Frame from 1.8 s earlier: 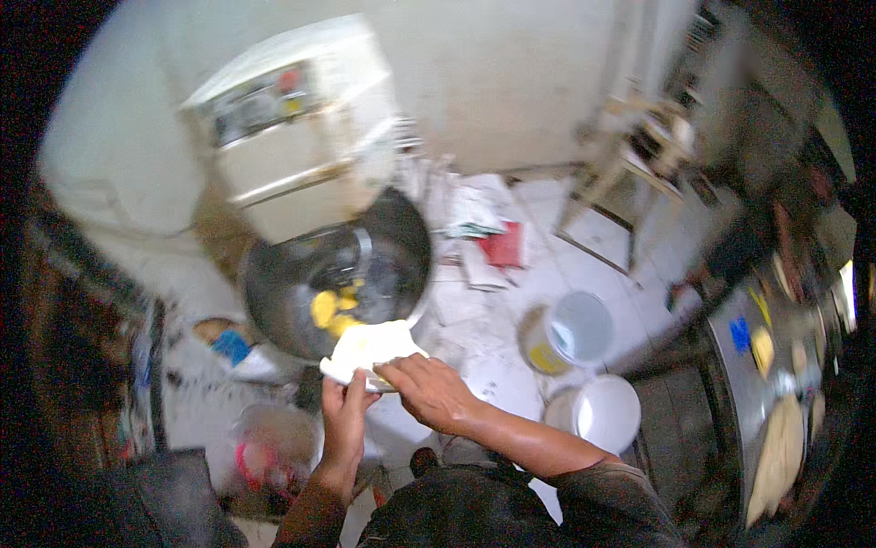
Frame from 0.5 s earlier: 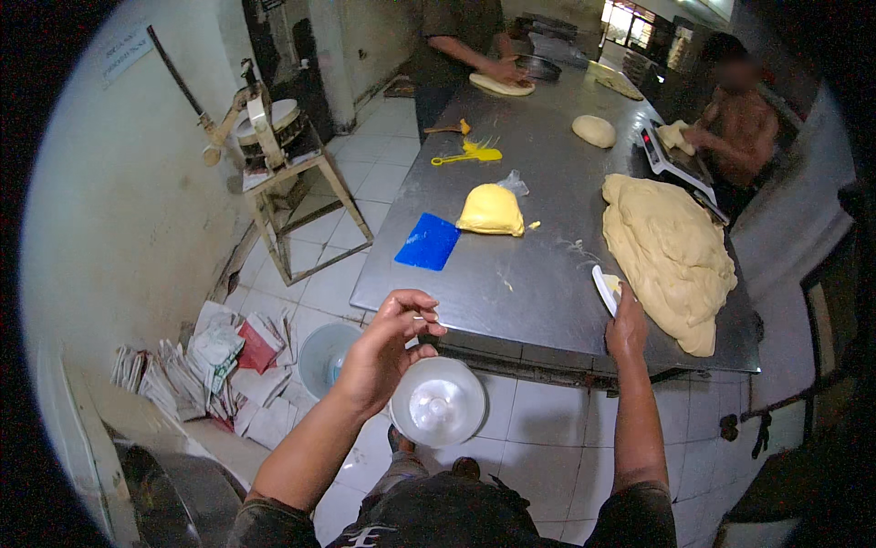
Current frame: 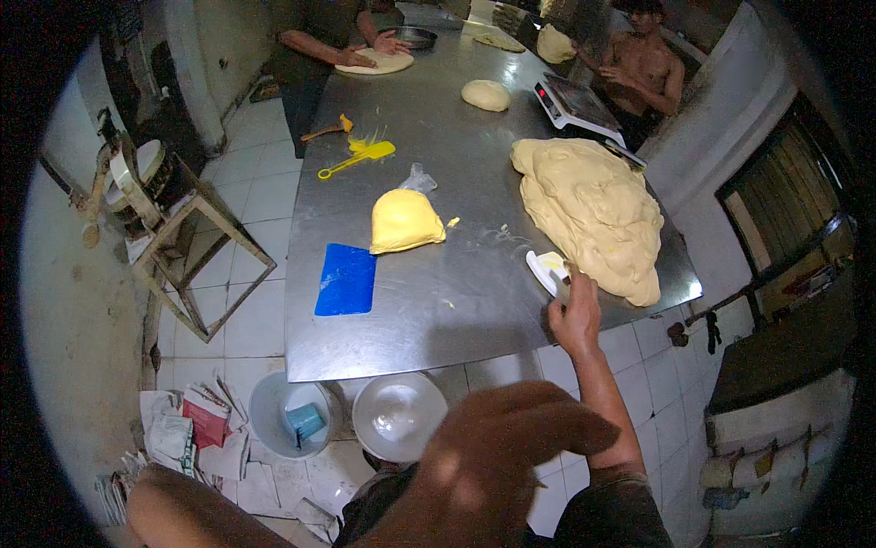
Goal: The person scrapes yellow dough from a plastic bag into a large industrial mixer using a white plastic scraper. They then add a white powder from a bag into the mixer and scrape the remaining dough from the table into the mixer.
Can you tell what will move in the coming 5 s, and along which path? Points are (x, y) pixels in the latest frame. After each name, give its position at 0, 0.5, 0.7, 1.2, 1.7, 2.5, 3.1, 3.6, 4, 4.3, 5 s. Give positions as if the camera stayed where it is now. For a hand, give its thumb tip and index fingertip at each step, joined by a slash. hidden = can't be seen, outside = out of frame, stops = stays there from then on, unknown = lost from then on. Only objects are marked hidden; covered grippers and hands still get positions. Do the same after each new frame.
clear plastic bag of yellow margarine: (407, 221) (407, 221) (407, 221) (407, 221) (406, 225) outside outside hidden hidden hidden hidden
left hand: (573, 475)/(623, 414) (503, 277)/(529, 216) (439, 214)/(456, 177) (391, 192)/(414, 183) (377, 199)/(375, 197) outside unknown
right hand: (563, 300)/(571, 264) (501, 247)/(503, 226) (475, 247)/(477, 212) (502, 287)/(501, 249) (610, 369)/(609, 344) (416, 517)/(372, 504) outside outside outside unknown

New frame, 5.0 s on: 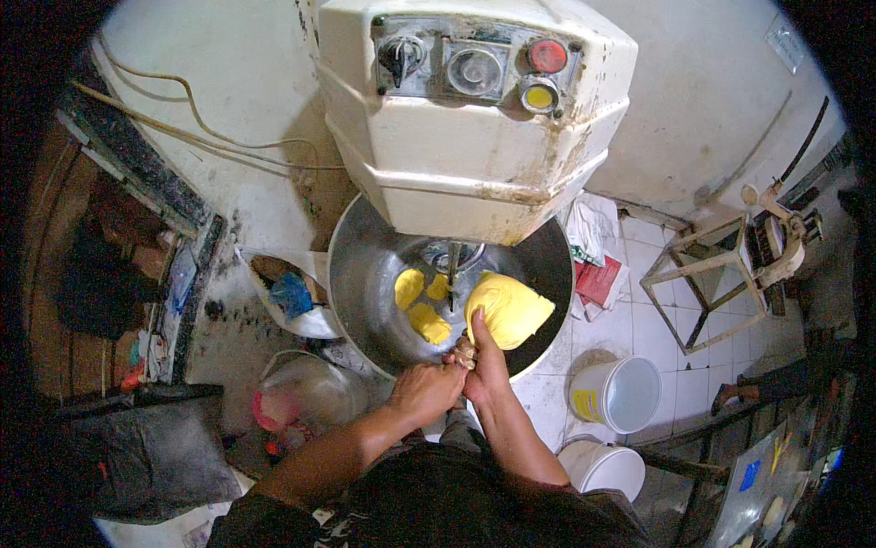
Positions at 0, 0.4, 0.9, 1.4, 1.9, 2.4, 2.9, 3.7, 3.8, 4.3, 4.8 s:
white plastic scraper: outside outside outside outside outside outside outside outside outside outside (746, 541)
clear plastic bag of yellow margarine: (505, 310) (497, 312) (490, 319) (500, 297) (491, 307) (437, 317) (391, 290) (759, 427) (775, 444) (777, 525) (725, 529)
left hand: (463, 374)/(451, 377) (464, 355)/(453, 358) (464, 314)/(465, 337) (477, 334)/(472, 341) (465, 338)/(463, 350) (424, 355)/(415, 354) (350, 360)/(368, 364) (732, 483)/(722, 475) (757, 478)/(749, 473) (766, 526)/(759, 529) (716, 538)/(706, 543)
right hand: (481, 311)/(471, 326) (469, 306)/(446, 299) (467, 309)/(444, 318) (477, 297)/(471, 295) (473, 298)/(466, 298) (426, 309)/(413, 324) (563, 416)/(554, 408) outside outside outside outside/(740, 547)

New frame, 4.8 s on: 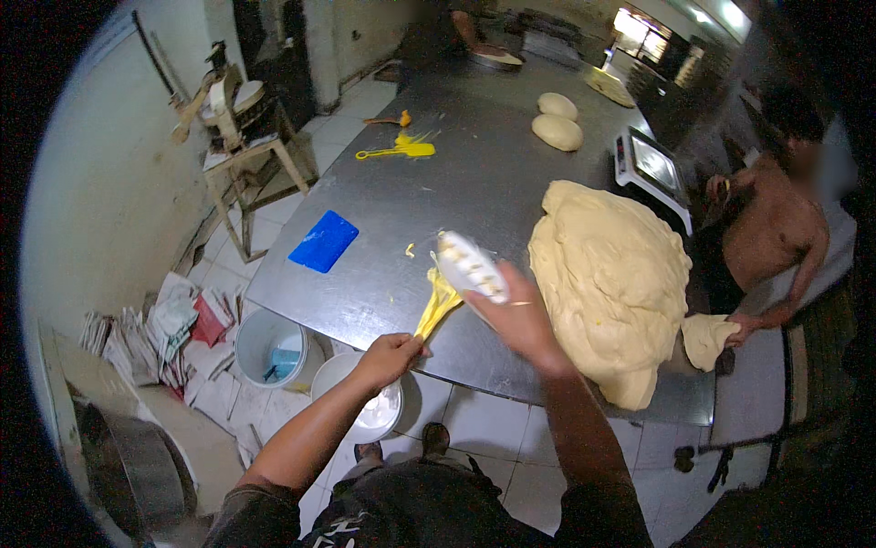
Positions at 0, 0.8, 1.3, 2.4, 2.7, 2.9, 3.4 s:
white plastic scraper: (471, 266) (402, 353) (406, 310) (445, 262) (483, 321) (524, 370) (498, 309)
clear plastic bag of yellow margarine: (441, 297) (445, 297) (447, 299) (434, 329) (320, 241) (338, 240) (356, 238)
left hand: (421, 337)/(426, 354) (423, 374)/(423, 379) (425, 392)/(418, 391) (396, 411)/(393, 417) (290, 328)/(289, 340) (300, 297)/(299, 307) (307, 306)/(297, 295)
right hand: (475, 295)/(485, 280) (430, 370)/(432, 354) (435, 330)/(439, 325) (465, 281)/(462, 271) (507, 339)/(494, 318) (547, 392)/(536, 366) (520, 327)/(510, 314)

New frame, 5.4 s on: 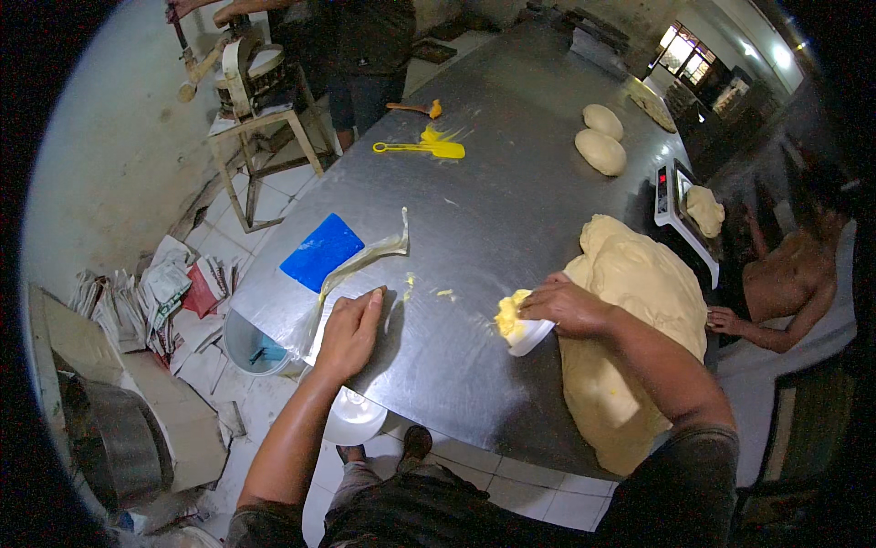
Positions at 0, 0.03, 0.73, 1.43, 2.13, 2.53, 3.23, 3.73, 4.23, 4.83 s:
white plastic scraper: (527, 326) (520, 327) (462, 307) (188, 491) hidden (98, 427) (100, 441) (100, 441) (99, 437) (90, 481)
clear plastic bag of yellow margarine: (359, 260) (359, 260) (359, 261) (161, 509) hidden hidden (132, 502) (129, 498) hidden hidden
left hand: (378, 296)/(381, 292) (376, 295)/(379, 290) (321, 329)/(305, 309) outside/(180, 547) unknown
right hand: (547, 320)/(521, 314) (537, 319)/(511, 314) (473, 306)/(457, 286) (184, 495)/(190, 484) unknown

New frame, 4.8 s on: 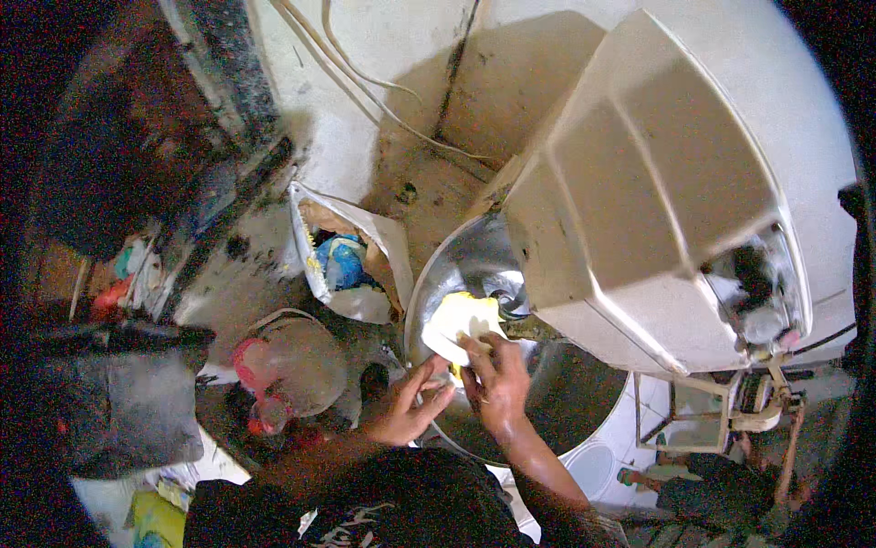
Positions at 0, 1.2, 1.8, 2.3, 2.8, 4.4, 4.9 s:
white plastic scraper: (461, 326) (454, 391) (446, 394) (444, 356) (423, 367) (313, 406) (324, 433)
left hand: (441, 381)/(443, 359) (460, 348)/(447, 329) (452, 355)/(440, 338) (427, 317)/(414, 307) (428, 332)/(450, 337) (289, 386)/(271, 370) (297, 430)/(280, 414)
right hand: (475, 371)/(472, 342) (532, 385)/(490, 385) (527, 370)/(484, 356) (490, 408)/(449, 398) (478, 413)/(477, 356) (520, 377)/(523, 360) (504, 394)/(495, 368)

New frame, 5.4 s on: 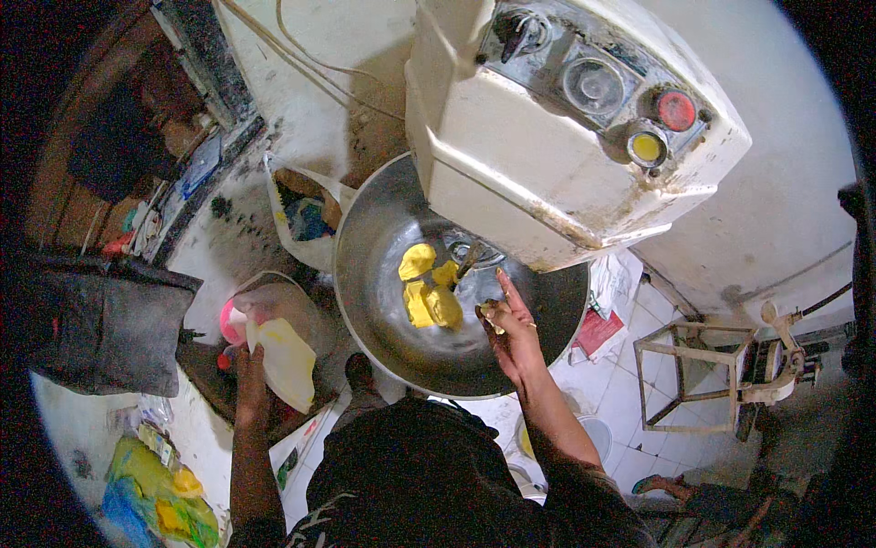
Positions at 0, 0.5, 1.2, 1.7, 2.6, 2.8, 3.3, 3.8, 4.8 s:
white plastic scraper: (283, 360) (277, 354) (270, 367) (262, 403) outside outside hidden hidden hidden
left hand: (261, 348)/(252, 336) (254, 343)/(246, 334) (245, 353)/(231, 344) (238, 391)/(233, 382) (481, 497)/(473, 487) (437, 480)/(436, 468) (299, 472)/(291, 467) (232, 428)/(219, 419) (237, 431)/(222, 422)
right hand: (488, 316)/(496, 274) (503, 318)/(512, 274) (485, 288)/(476, 300) (445, 281)/(456, 285) outside outside (567, 517)/(563, 513) (255, 348)/(243, 321) (262, 336)/(261, 331)

